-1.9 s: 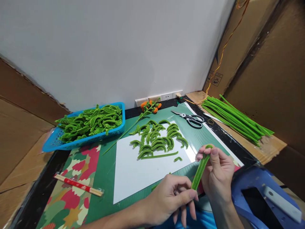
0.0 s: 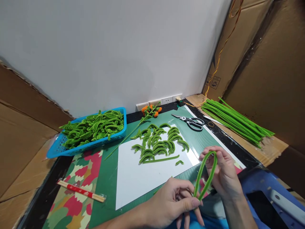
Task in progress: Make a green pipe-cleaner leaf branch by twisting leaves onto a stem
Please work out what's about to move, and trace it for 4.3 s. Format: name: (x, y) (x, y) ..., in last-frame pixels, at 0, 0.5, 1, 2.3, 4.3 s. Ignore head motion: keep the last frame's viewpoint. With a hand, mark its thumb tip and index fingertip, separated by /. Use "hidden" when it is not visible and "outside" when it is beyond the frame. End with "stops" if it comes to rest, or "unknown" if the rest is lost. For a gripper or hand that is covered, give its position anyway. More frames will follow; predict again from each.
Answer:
folded green pipe cleaner: (206, 176) (207, 179) (207, 178) (206, 177) (212, 174)
left hand: (204, 199)/(194, 205) (206, 203)/(195, 211) (205, 202)/(196, 212) (204, 202)/(203, 213) (188, 210)/(186, 209)
right hand: (218, 151)/(211, 151) (220, 157)/(215, 154) (218, 154)/(216, 154) (219, 154)/(208, 153) (223, 152)/(219, 156)

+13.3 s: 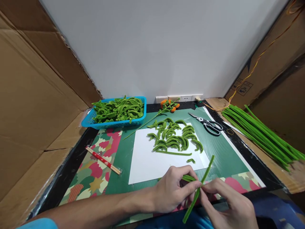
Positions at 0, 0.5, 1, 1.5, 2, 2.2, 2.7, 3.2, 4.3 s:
folded green pipe cleaner: (200, 186) (199, 182) (203, 184) (201, 179) (200, 178) (200, 176) (195, 168) (196, 175) (199, 164)
left hand: (206, 189)/(196, 187) (202, 178)/(195, 180) (208, 189)/(199, 183) (203, 179)/(202, 182) (199, 178)/(200, 183) (193, 176)/(195, 184) (191, 168)/(191, 177) (195, 172)/(194, 182) (197, 164)/(197, 166)
right hand: (202, 189)/(205, 198) (208, 185)/(206, 182) (213, 186)/(205, 182) (213, 185)/(202, 181) (216, 190)/(200, 178) (207, 179)/(197, 180) (203, 171)/(199, 173) (212, 187)/(196, 179) (205, 168)/(199, 166)

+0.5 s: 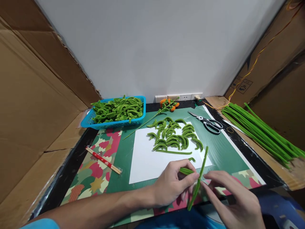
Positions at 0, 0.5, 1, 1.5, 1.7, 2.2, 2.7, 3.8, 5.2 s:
folded green pipe cleaner: (199, 180) (203, 182) (201, 177) (200, 177) (200, 175) (195, 166) (196, 173) (199, 163) (210, 168)
left hand: (203, 176)/(195, 178) (208, 187)/(200, 182) (203, 178)/(202, 180) (199, 176)/(200, 181) (193, 174)/(195, 183) (190, 166)/(191, 175) (195, 171)/(194, 181) (197, 163)/(197, 165) (196, 162)/(190, 164)
right hand: (208, 183)/(206, 181) (213, 184)/(205, 180) (213, 183)/(202, 179) (216, 188)/(200, 176) (207, 178)/(197, 178) (203, 169)/(199, 171) (212, 186)/(196, 178) (205, 166)/(199, 164) (209, 162)/(205, 173)

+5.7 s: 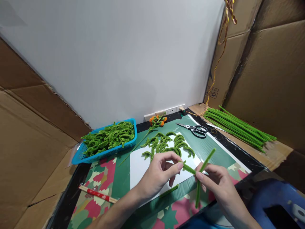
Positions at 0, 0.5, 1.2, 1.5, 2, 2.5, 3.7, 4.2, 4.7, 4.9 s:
folded green pipe cleaner: (198, 174) (203, 163) (188, 182) (189, 183) (195, 183) (196, 179) (190, 179) (191, 184) stops
left hand: (188, 166)/(183, 167) (192, 171)/(187, 173) (190, 168)/(188, 174) (194, 174)/(190, 179) (196, 178)/(194, 186) (198, 183)/(201, 196) (194, 177)/(194, 186) (193, 176)/(193, 182) (193, 178)/(192, 186) (194, 179)/(192, 186)
right hand: (195, 172)/(195, 178) (203, 162)/(202, 161) (185, 184)/(185, 192) (187, 188)/(188, 195) (196, 180)/(202, 188) (198, 178)/(197, 182) (198, 176)/(198, 171) (195, 176)/(193, 174) (194, 178)/(193, 179) (196, 177)/(194, 171)

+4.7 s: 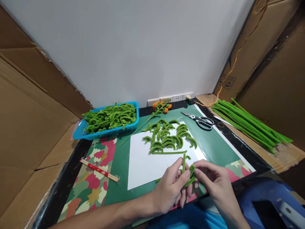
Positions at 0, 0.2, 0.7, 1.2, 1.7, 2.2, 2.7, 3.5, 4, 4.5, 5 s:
folded green pipe cleaner: (190, 175) (190, 175) (188, 174) (188, 169) (187, 169) (186, 168) (187, 170) (186, 172) (186, 168) (190, 169) (182, 170)
left hand: (192, 169)/(189, 175) (194, 170)/(189, 176) (191, 165)/(189, 171) (194, 169)/(190, 173) (193, 167)/(189, 172) (192, 165)/(188, 168) (194, 169)/(189, 174) (197, 176)/(194, 183) (191, 168)/(189, 174) (191, 169)/(189, 174) (191, 168)/(189, 171)
right hand: (193, 169)/(192, 169) (196, 168)/(194, 162) (192, 171)/(190, 176) (192, 172)/(192, 178) (191, 172)/(191, 176) (190, 172)/(188, 172) (193, 170)/(191, 168) (203, 169)/(189, 162) (197, 171)/(193, 172) (201, 174)/(197, 166) (194, 174)/(186, 168)

